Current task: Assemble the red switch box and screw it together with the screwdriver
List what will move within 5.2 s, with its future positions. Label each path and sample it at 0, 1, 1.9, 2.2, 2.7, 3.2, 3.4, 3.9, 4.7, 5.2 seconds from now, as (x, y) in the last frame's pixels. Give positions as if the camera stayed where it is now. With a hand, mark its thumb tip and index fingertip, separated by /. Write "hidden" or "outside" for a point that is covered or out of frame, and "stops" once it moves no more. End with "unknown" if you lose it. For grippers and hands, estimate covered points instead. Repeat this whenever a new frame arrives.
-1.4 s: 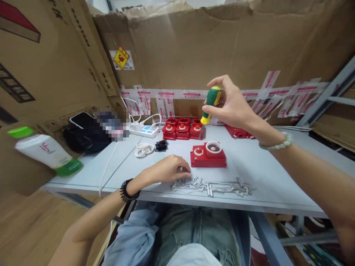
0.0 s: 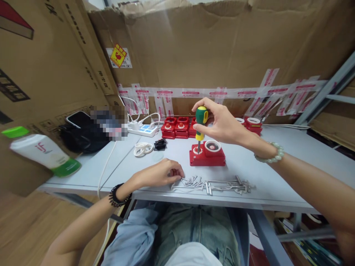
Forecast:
green and yellow screwdriver: (201, 125) (197, 130) (199, 130) (198, 131) (193, 135) (196, 134) (198, 136) (194, 134) (197, 133) (199, 136)
left hand: (180, 178)/(184, 179) (180, 188)/(184, 176) (179, 190)/(179, 177) (193, 165)/(193, 140) (204, 164)/(205, 151) stops
right hand: (196, 126)/(194, 114) (192, 130)/(192, 120) (194, 129)/(195, 120) (190, 130)/(193, 122) (188, 131)/(191, 129) (191, 138)/(193, 130) (191, 129)/(194, 125) (192, 135)/(184, 127) (194, 137)/(184, 123) (192, 130)/(189, 118)

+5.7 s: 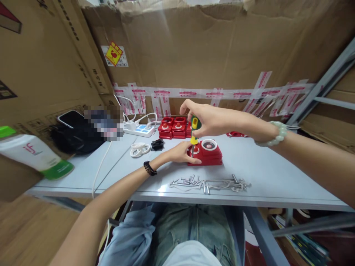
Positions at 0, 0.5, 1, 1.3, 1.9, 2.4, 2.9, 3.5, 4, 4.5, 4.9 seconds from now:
green and yellow screwdriver: (195, 131) (194, 130) (195, 130) (199, 126) (243, 107) (225, 134) (225, 133) (225, 134) (222, 139) (247, 128) (247, 128)
red switch box cover: (204, 151) (204, 151) (204, 151) (204, 151) (204, 151) (204, 151) (204, 151) (204, 151) (205, 150) (221, 122) (221, 122)
white plastic ring: (209, 144) (209, 144) (209, 144) (209, 144) (209, 144) (209, 144) (209, 144) (209, 144) (210, 143) (227, 116) (228, 115)
left hand: (202, 163)/(203, 147) (202, 163)/(202, 149) (201, 163)/(202, 149) (202, 163)/(203, 149) (194, 158)/(195, 155) (198, 151)/(191, 155) (169, 148)/(159, 150) (201, 177)/(194, 174) (196, 159)/(195, 139) (212, 156)/(213, 142) (210, 151)/(217, 145)
right hand: (193, 135)/(183, 118) (190, 129)/(190, 123) (193, 132)/(188, 124) (199, 129)/(191, 113) (234, 99)/(245, 87) (212, 142)/(213, 134) (213, 139)/(214, 134) (213, 140)/(214, 135) (215, 155)/(210, 142) (227, 124)/(228, 118) (226, 125)/(229, 118)

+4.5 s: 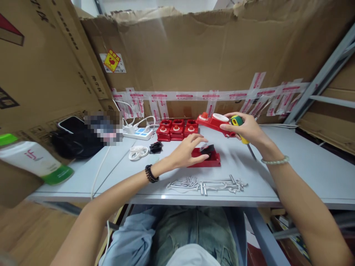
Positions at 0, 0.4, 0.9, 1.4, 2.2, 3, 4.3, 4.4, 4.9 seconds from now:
green and yellow screwdriver: (240, 129) (240, 129) (239, 129) (236, 128) (235, 129) (233, 129) (211, 140) stops
red switch box cover: (215, 124) (215, 124) (215, 125) (213, 126) (211, 128) (210, 130) (202, 139) stops
white plastic ring: (220, 117) (221, 117) (220, 118) (217, 120) (216, 122) (215, 123) (204, 134) stops
black switch module: (207, 149) (205, 150) (202, 140) (155, 145) stops
left hand: (208, 157)/(209, 144) (206, 152)/(213, 146) (198, 141)/(203, 135) (154, 142)/(154, 142) (197, 160)/(198, 153) (200, 159)/(198, 154) (202, 160)/(198, 156) (201, 159)/(197, 156) (189, 141)/(184, 143)
right hand: (220, 126)/(222, 119) (219, 127)/(223, 119) (219, 128)/(222, 120) (217, 130)/(221, 121) (216, 131)/(219, 123) (214, 131)/(218, 124) (205, 142)/(206, 133) stops

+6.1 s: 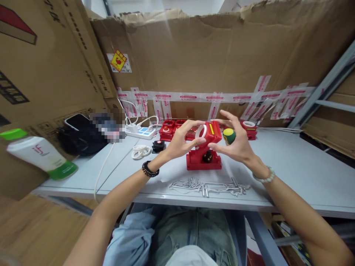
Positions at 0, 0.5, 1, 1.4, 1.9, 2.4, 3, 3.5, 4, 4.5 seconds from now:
green and yellow screwdriver: (229, 137) (227, 140) (215, 149) (218, 142) (220, 142) (219, 142) (217, 145) (214, 149) (218, 141) (220, 141)
red switch box cover: (207, 137) (209, 144) (200, 143) (203, 137) (207, 138) (206, 139) (202, 141) (198, 144) (206, 135) (210, 135)
white plastic ring: (201, 134) (201, 138) (198, 137) (197, 137) (199, 137) (198, 136) (194, 139) (189, 142) (193, 135) (137, 147)
left hand: (206, 140)/(207, 124) (204, 147)/(204, 128) unknown
right hand: (207, 147)/(218, 114) (209, 146)/(208, 136) (209, 146)/(199, 134) (207, 144)/(206, 127) (206, 147)/(208, 126) (206, 147)/(207, 126) (206, 147)/(204, 129) (208, 145)/(200, 136) (208, 141)/(208, 125) (205, 146)/(214, 124)

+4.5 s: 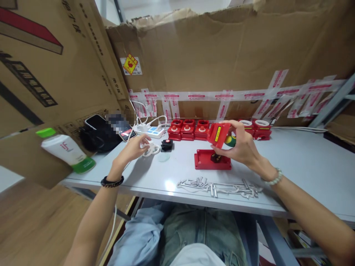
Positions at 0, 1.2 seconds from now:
green and yellow screwdriver: (230, 140) (232, 148)
red switch box cover: (219, 134) (213, 153)
left hand: (151, 145)/(150, 141) (213, 168)/(215, 145)
right hand: (214, 145)/(223, 123) (226, 164)/(219, 146)

